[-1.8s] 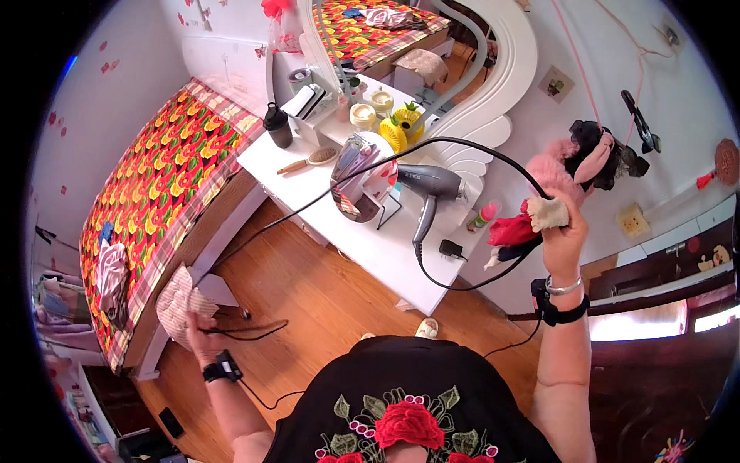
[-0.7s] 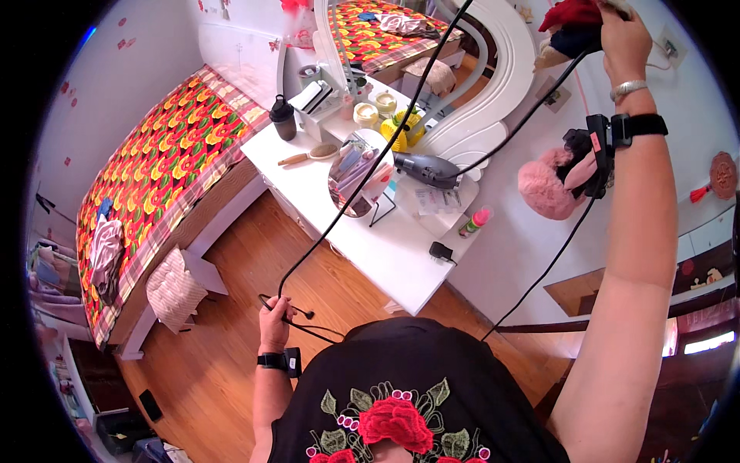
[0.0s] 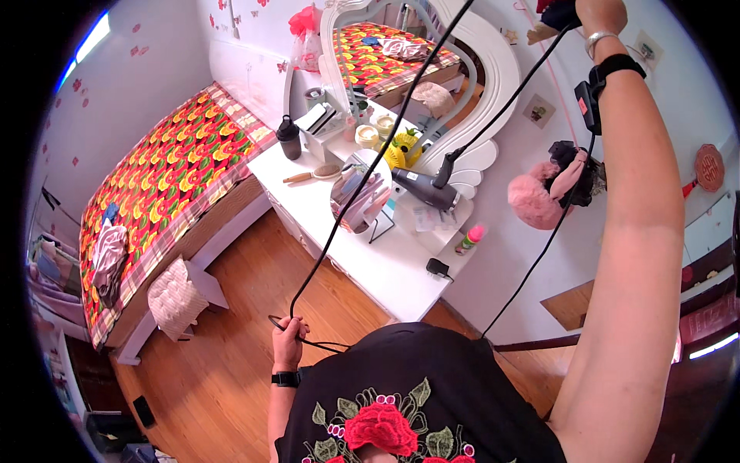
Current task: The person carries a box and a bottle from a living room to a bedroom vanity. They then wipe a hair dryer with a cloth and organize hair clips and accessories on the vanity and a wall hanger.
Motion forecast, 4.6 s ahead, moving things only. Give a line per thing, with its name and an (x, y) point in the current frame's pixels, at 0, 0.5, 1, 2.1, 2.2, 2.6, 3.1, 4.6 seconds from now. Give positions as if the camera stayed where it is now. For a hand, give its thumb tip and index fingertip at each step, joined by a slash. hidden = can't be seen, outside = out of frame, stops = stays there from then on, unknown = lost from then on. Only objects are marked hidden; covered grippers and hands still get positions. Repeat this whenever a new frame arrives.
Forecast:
gray hair dryer: (428, 189) (450, 234) (425, 278) (487, 454) (503, 459) (493, 437) (479, 439) (411, 378)
beige, red and navy cloth: (555, 16) (585, 36) (637, 84) (523, 397) (523, 402) (461, 387) (482, 371) (546, 451)
left hand: (297, 319)/(301, 319) (296, 315)/(300, 315) (237, 284)/(246, 281) (532, 361)/(526, 347) (551, 381)/(544, 363) (610, 182)/(434, 142) (120, 274)/(146, 223) (397, 387)/(426, 368)

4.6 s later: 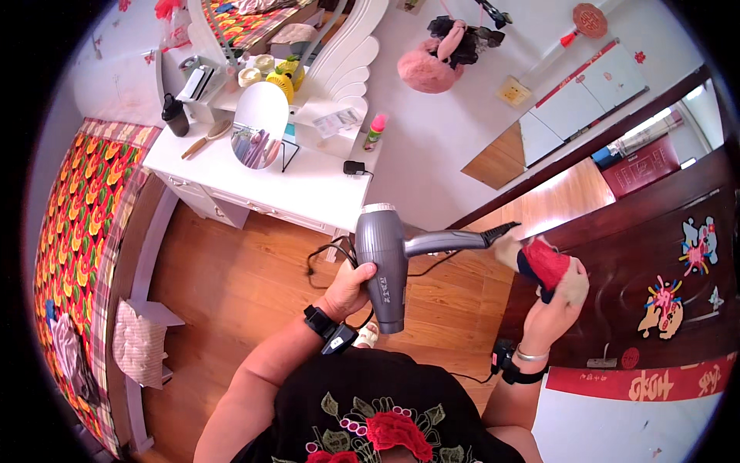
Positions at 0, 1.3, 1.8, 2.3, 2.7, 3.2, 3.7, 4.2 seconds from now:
gray hair dryer: (383, 255) (378, 243) (374, 281) (372, 266) (373, 246) (376, 276) (385, 277) (359, 275)
beige, red and navy cloth: (543, 266) (384, 314) (372, 237) (373, 231) (408, 251) (403, 255) (377, 295) (421, 263)
left hand: (375, 265)/(391, 244) (360, 254)/(384, 238) (362, 238)/(384, 229) (372, 255)/(369, 226) (383, 295)/(352, 220) (379, 316)/(372, 242) (379, 320)/(383, 287) (347, 281)/(362, 263)
right hand: (561, 274)/(568, 258) (397, 330)/(391, 309) (384, 272)/(374, 247) (384, 247)/(379, 220) (410, 254)/(418, 227) (402, 245)/(397, 219) (375, 318)/(363, 309) (429, 268)/(432, 243)

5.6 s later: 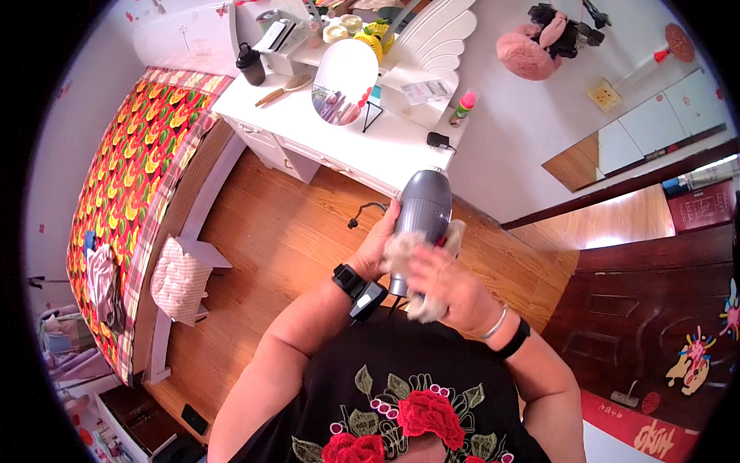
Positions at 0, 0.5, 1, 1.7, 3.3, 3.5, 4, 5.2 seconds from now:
gray hair dryer: (423, 214) (422, 218) (419, 222) (393, 216) (224, 230) (209, 232) (147, 191) (141, 155)
beige, red and navy cloth: (414, 264) (411, 267) (409, 275) (404, 271) (441, 252) (435, 252) (357, 193) (219, 172)
left hand: (394, 197)/(436, 214) (396, 201)/(425, 201) (386, 202)/(412, 190) (362, 199)/(394, 198) (214, 230)/(219, 203) (214, 236)/(205, 204) (155, 200)/(138, 180) (148, 165)/(145, 156)
right hand: (424, 294)/(416, 277) (427, 284)/(418, 267) (427, 292)/(414, 280) (416, 277)/(406, 264) (449, 234)/(443, 224) (440, 234)/(435, 224) (358, 188)/(355, 180) (219, 165)/(231, 160)

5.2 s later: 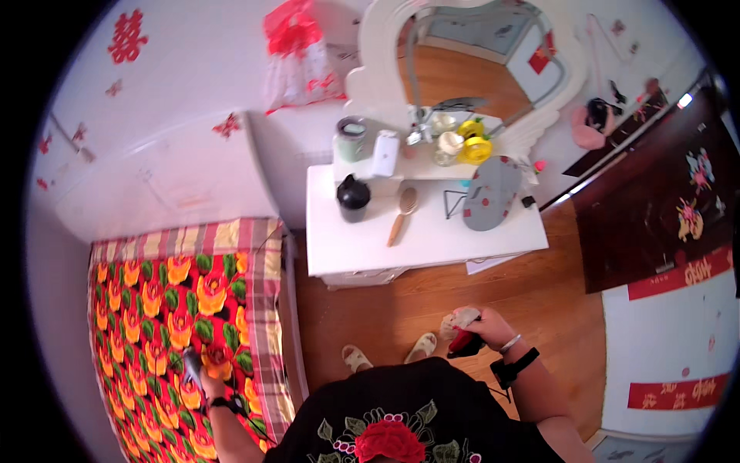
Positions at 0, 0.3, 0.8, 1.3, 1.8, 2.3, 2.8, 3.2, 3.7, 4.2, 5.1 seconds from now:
beige, red and navy cloth: (461, 331) (484, 337) (554, 346) (579, 318) (630, 230) (634, 141) (606, 154) (603, 171) (596, 175) (596, 176) (585, 172)
left hand: (215, 373)/(199, 364) (280, 366)/(273, 364) (412, 317)/(405, 307) (576, 217)/(574, 205) (641, 151)/(641, 139) (633, 160)/(632, 124) (612, 156)/(597, 140) (613, 178)/(592, 161) (605, 182)/(585, 163) (605, 182)/(585, 162) (595, 174)/(572, 158)
right hand: (460, 326)/(454, 314) (485, 334)/(480, 325) (554, 343)/(551, 336) (580, 317)/(578, 317) (635, 226)/(630, 221) (633, 151)/(635, 123) (621, 118)/(619, 109) (613, 102)/(611, 90) (610, 96)/(605, 92) (611, 91)/(608, 93) (618, 101)/(617, 101)

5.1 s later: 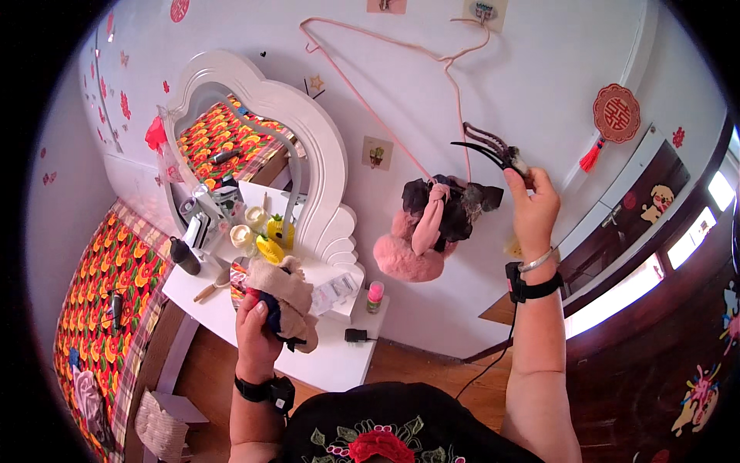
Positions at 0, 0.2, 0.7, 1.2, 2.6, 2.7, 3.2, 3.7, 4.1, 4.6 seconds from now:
beige, red and navy cloth: (281, 301) (279, 302) (279, 300) (279, 299) (306, 261) (318, 268) (336, 276) (306, 281) (287, 283) (280, 284)
long black hair clip: (494, 150) (479, 144) (472, 133) (490, 150) (395, 262) (394, 260) (414, 242) (500, 157) (506, 154) (470, 150)
pink wire hanger with earmuffs and hair accessories: (439, 171) (439, 171) (439, 171) (439, 171) (439, 171) (439, 171) (439, 171) (439, 171) (439, 171) (420, 164)
right hand: (509, 170)/(519, 174) (495, 162)/(505, 167) (491, 151)/(500, 160) (507, 176)/(524, 167) (431, 273)/(430, 258) (425, 273)/(423, 256) (442, 250)/(451, 228) (514, 173)/(522, 156) (523, 165)/(528, 160) (481, 160)/(493, 158)

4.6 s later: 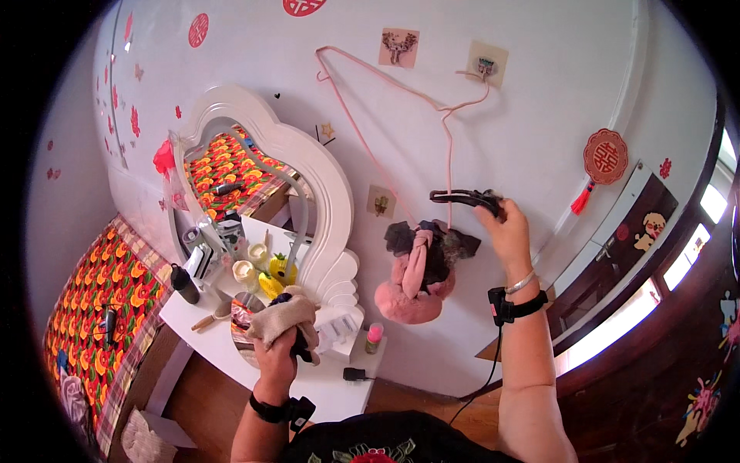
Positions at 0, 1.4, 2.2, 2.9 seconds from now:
beige, red and navy cloth: (286, 322) (263, 332) (264, 334) (342, 447)
long black hair clip: (468, 199) (503, 190) (587, 298) (624, 461)
pink wire hanger with earmuffs and hair accessories: (422, 213) (455, 215) (521, 280) (581, 442)
left hand: (289, 326)/(288, 307) (267, 331)/(266, 314) (264, 339)/(265, 321) (342, 452)/(348, 435)
right hand: (478, 208)/(489, 204) (479, 203)/(485, 214) (555, 303)/(556, 305) (601, 458)/(599, 458)

